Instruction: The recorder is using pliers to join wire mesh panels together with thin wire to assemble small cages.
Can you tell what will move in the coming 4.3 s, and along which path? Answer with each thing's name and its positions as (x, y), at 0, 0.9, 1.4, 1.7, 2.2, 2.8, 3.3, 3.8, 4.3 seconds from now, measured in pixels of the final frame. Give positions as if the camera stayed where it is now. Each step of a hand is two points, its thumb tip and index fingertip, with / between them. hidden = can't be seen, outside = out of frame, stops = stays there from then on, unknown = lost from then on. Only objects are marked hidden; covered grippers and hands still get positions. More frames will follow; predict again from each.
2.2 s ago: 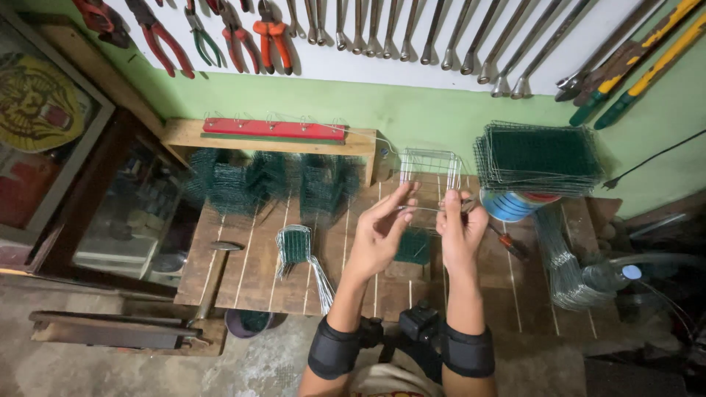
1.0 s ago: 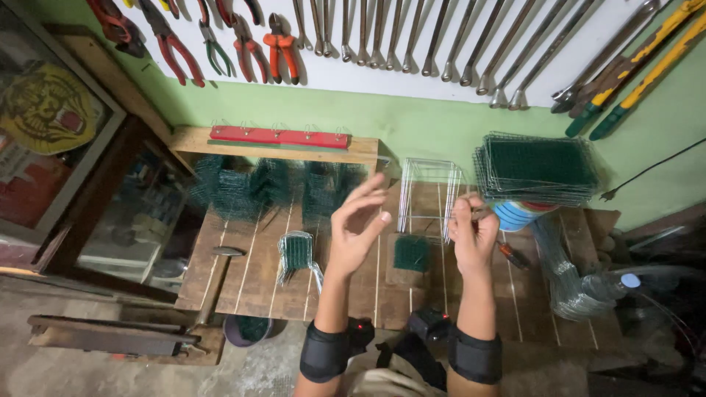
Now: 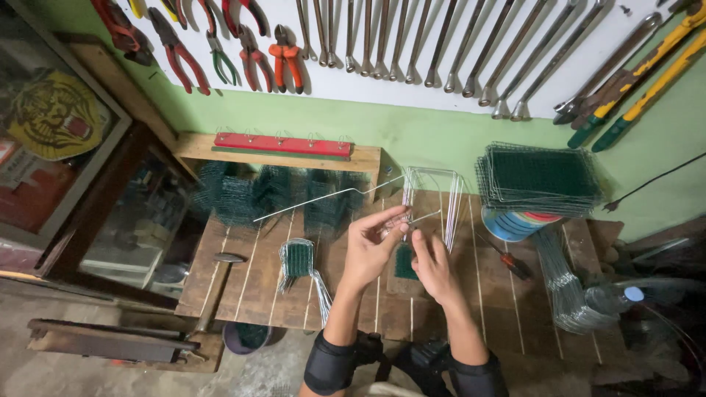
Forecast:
small wire mesh panel with bent wire frame: (408, 201) (405, 213) (402, 203) (416, 207) (420, 211) (417, 203) (415, 201) (420, 211) (423, 211)
red-handled pliers: (413, 234) (412, 239) (416, 233) (432, 226) (433, 218) (427, 232) (422, 234) (437, 214) (440, 218)
left hand: (405, 227)/(405, 207) (399, 231)/(411, 217) (399, 228)/(398, 206) (406, 238)/(408, 210) (410, 240)/(415, 213) (407, 235)/(408, 212) (407, 231)/(406, 206) (410, 238)/(414, 211) (414, 239)/(419, 211)
right hand: (418, 234)/(414, 248) (421, 226)/(413, 245) (412, 230)/(413, 230) (416, 236)/(433, 217) (418, 241)/(428, 215) (414, 233)/(412, 226) (414, 234)/(414, 229) (422, 247)/(422, 215) (424, 246)/(427, 218)

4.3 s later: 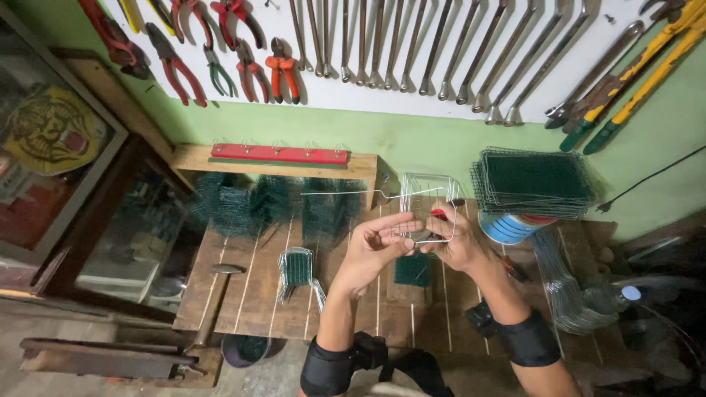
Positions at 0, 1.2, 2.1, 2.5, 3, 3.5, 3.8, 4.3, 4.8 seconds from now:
small wire mesh panel with bent wire frame: (417, 215) (423, 214) (431, 215) (429, 215) (423, 207) (442, 200) (438, 209) stops
red-handled pliers: (435, 222) (439, 223) (446, 231) (440, 248) (454, 249) (476, 234) (475, 242) stops
left hand: (409, 244)/(413, 215) (413, 244)/(420, 210) (425, 251)/(425, 216) (423, 251)/(422, 219) (413, 237)/(403, 199) (418, 240)/(415, 211) (416, 242)/(418, 219) (413, 235)/(413, 224) (408, 236)/(412, 222)
right hand: (419, 251)/(421, 223) (424, 249)/(428, 218) (428, 253)/(435, 227) (429, 248)/(428, 240) (431, 245)/(437, 242) (463, 219)/(454, 229) (458, 228)/(448, 238) (454, 232)/(441, 241) (456, 233)/(445, 243)

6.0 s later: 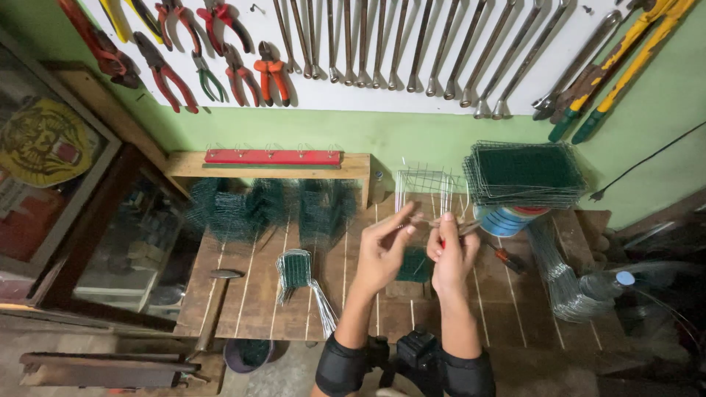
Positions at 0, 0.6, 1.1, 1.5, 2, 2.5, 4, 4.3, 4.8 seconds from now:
red-handled pliers: (463, 232) (453, 237) (447, 236) (443, 236) (440, 236) (443, 235) (441, 236) (443, 234) (440, 242)
left hand: (411, 229)/(412, 204) (401, 222)/(398, 207) (396, 225)/(393, 207) (388, 223)/(389, 206) (385, 223)/(383, 209) (386, 221)/(392, 201) (406, 231)/(403, 208) (402, 232)/(402, 203) (401, 227)/(395, 201)
right hand: (448, 215)/(438, 230) (433, 223)/(426, 238) (426, 225)/(416, 236) (424, 228)/(416, 234) (421, 228)/(414, 237) (426, 224)/(423, 238) (424, 227)/(419, 241) (426, 226)/(422, 230) (414, 235)/(417, 224)

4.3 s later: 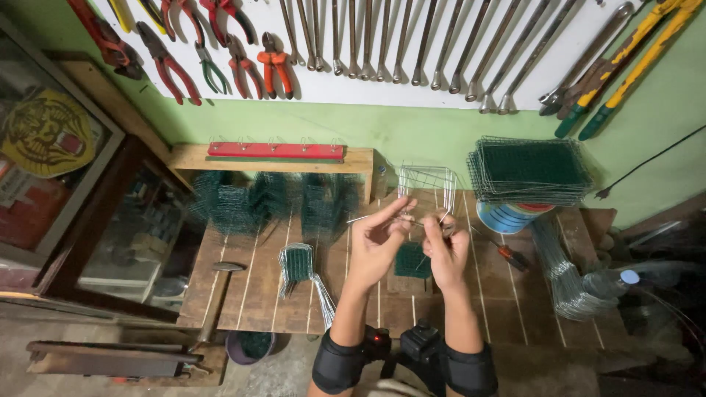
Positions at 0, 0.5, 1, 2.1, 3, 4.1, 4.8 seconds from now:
small wire mesh panel with bent wire frame: (425, 195) (428, 196) (426, 196) (424, 225) (424, 198) stops
red-handled pliers: (447, 230) (444, 238) (451, 238) (472, 236) (465, 222) (470, 238) (468, 235)
left hand: (405, 228)/(405, 198) (404, 223)/(399, 196) (413, 226)/(410, 206) (413, 241)/(419, 227) (400, 224)/(383, 196) (404, 222)/(403, 207) (406, 230)/(403, 200)
right hand: (430, 221)/(426, 226) (417, 230)/(421, 220) (427, 225)/(426, 224) (478, 218)/(453, 211) (440, 216)/(435, 220) (452, 221)/(447, 223) (447, 218)/(439, 220)

